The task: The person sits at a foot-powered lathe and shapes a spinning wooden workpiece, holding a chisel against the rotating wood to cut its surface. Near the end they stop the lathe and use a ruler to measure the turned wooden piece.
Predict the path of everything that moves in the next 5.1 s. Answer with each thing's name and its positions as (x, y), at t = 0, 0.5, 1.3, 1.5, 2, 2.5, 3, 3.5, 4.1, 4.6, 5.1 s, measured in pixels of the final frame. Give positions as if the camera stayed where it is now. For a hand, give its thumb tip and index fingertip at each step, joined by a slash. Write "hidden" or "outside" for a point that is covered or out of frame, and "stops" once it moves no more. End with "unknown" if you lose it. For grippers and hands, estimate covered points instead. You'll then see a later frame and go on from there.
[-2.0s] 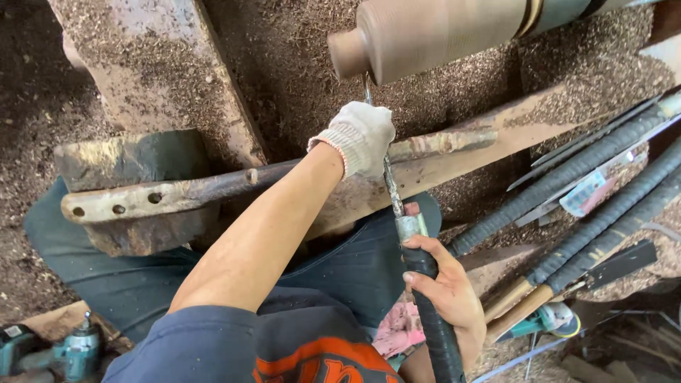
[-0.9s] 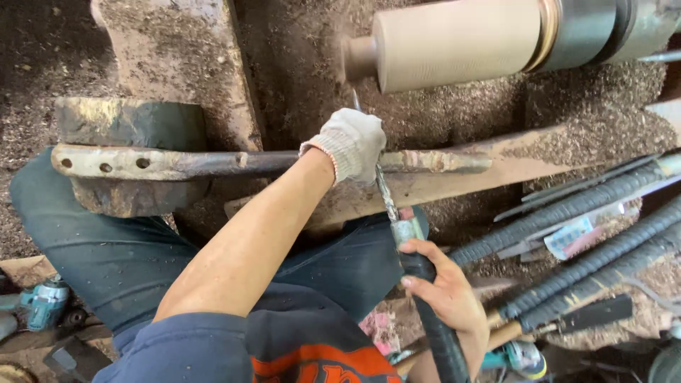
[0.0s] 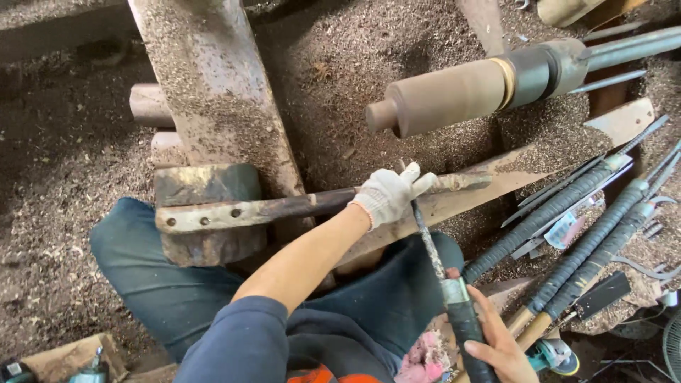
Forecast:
long turning chisel with black wrapped handle: (452, 289) (442, 299) (435, 274) (437, 275) (441, 273) (435, 276) (430, 277) (437, 271) (459, 297) (447, 291) (442, 284)
left hand: (407, 191)/(432, 174) (408, 197)/(422, 179) (401, 207)/(403, 190) (400, 206)/(400, 194) (398, 205)/(396, 196) (398, 207)/(398, 196) (400, 206)/(401, 194) (395, 210)/(394, 195) (390, 176)/(396, 149) (390, 137)/(381, 105) (386, 209)/(407, 178)
right hand: (464, 348)/(466, 289) (450, 366)/(462, 304) (434, 335)/(439, 287) (438, 332)/(438, 286) (449, 330)/(443, 283) (439, 333)/(437, 286) (431, 333)/(434, 287) (445, 328)/(441, 282) (491, 339)/(481, 299) (476, 333)/(465, 291) (455, 329)/(454, 279)

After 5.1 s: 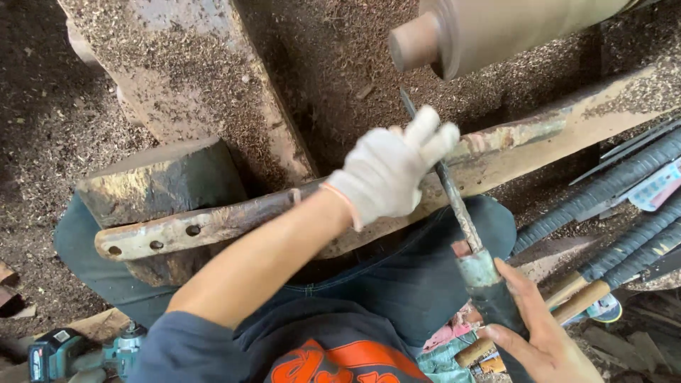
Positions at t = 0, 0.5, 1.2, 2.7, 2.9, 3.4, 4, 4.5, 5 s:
long turning chisel with black wrapped handle: (479, 268) (464, 267) (468, 264) (458, 262) (464, 259) (464, 257) (449, 262) (442, 261) (459, 260)
left hand: (408, 178)/(441, 132) (435, 168)/(436, 144) (433, 167)/(431, 148) (432, 165)/(435, 147) (431, 167)/(430, 150) (432, 166)/(428, 152) (429, 167)/(431, 147) (427, 170)/(434, 138) (425, 169)/(425, 152)
right hand: (490, 328)/(495, 261) (460, 338)/(476, 280) (469, 324)/(475, 265) (451, 325)/(456, 266) (456, 322)/(462, 261) (464, 324)/(462, 268) (440, 326)/(447, 276) (429, 320)/(439, 271) (455, 321)/(458, 272)

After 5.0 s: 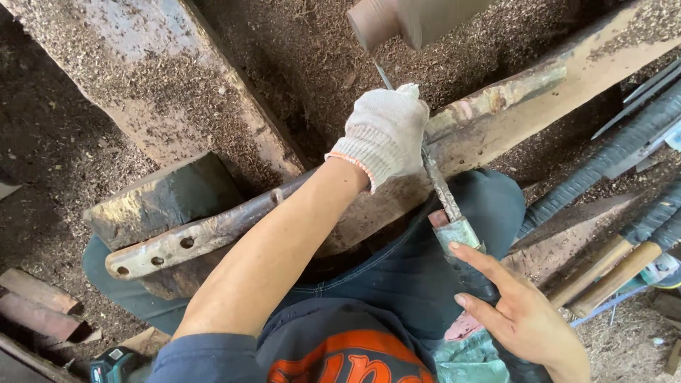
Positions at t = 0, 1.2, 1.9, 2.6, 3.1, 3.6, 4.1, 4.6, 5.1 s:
long turning chisel with black wrapped handle: (458, 235) (447, 238) (443, 237) (463, 229) (458, 232) (443, 237) (435, 238) (452, 237) (465, 229)
left hand: (412, 144)/(409, 127) (415, 146)/(412, 117) (416, 142)/(417, 110) (411, 147)/(403, 123) (413, 148)/(406, 125) (414, 145)/(412, 113) (413, 145)/(416, 107) (411, 146)/(405, 125) (412, 147)/(404, 128)
right hand: (461, 301)/(458, 248) (446, 306)/(447, 255) (441, 302)/(446, 254) (475, 297)/(469, 246) (465, 302)/(461, 251) (443, 304)/(446, 258) (432, 303)/(438, 256) (454, 303)/(454, 255) (478, 294)/(472, 245)

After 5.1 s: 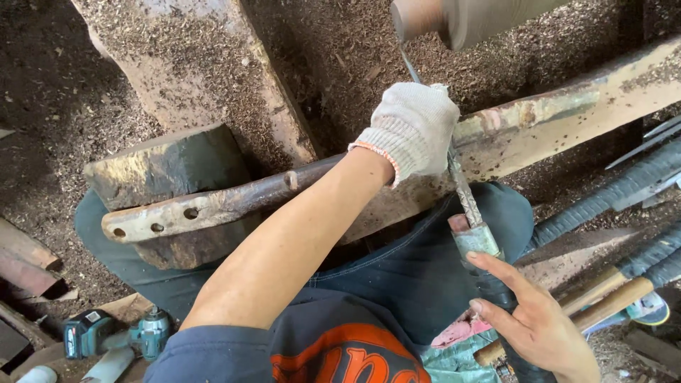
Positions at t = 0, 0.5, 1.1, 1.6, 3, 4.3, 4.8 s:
long turning chisel with black wrapped handle: (476, 240) (463, 244) (444, 247) (457, 243) (469, 241) (469, 292) (478, 273)
left hand: (434, 151)/(430, 130) (432, 154)/(428, 130) (434, 149)/(442, 113) (438, 146)/(440, 129) (438, 149)/(433, 131) (426, 38)/outside (398, 74)/(433, 25)
right hand: (478, 307)/(478, 258) (458, 312)/(460, 265) (430, 313)/(442, 269) (447, 310)/(454, 263) (469, 310)/(471, 260) (469, 363)/(474, 314) (475, 342)/(480, 294)

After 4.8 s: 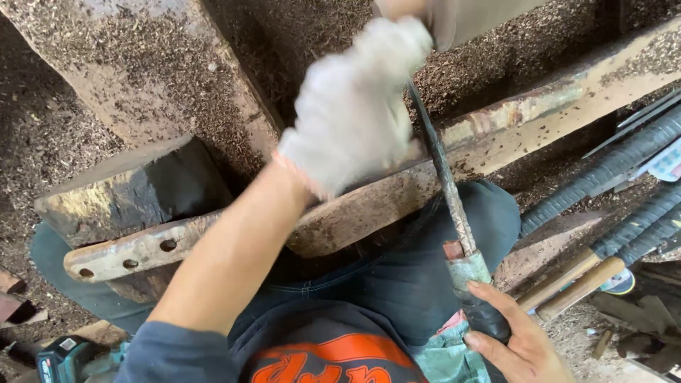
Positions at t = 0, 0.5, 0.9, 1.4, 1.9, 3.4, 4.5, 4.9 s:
long turning chisel with black wrapped handle: (469, 270) (462, 256) (467, 253) (473, 246) (462, 253) (446, 279) (653, 143) (607, 133)
left hand: (386, 84)/(423, 32) (434, 153)/(428, 131) (431, 162)/(425, 135) (428, 158)/(422, 136) (429, 161)/(424, 134) (457, 170)/(495, 129) outside (399, 9)/outside
right hand: (471, 338)/(472, 291) (458, 319)/(462, 273) (471, 317)/(470, 271) (480, 309)/(477, 264) (461, 316)/(463, 272) (448, 344)/(469, 286) outside (596, 117)/(616, 114)

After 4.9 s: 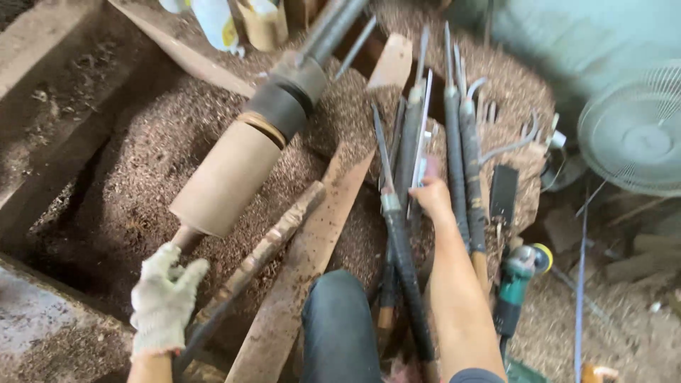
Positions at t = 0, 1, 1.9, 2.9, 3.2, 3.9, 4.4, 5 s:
steel ruler: (422, 133) (382, 197) (180, 249) (231, 207) (214, 237) (165, 325) (215, 255) (210, 246)
left hand: (205, 266)/(177, 248) (188, 279)/(197, 268) (213, 276)/(227, 264) (261, 289)/(263, 284) (230, 322)/(227, 317) (191, 296)/(186, 303) (207, 271)/(203, 269) (198, 262)/(200, 268)
right hand: (411, 191)/(422, 180) (398, 199)/(383, 196) (171, 251)/(177, 243) (234, 206)/(235, 209) unknown

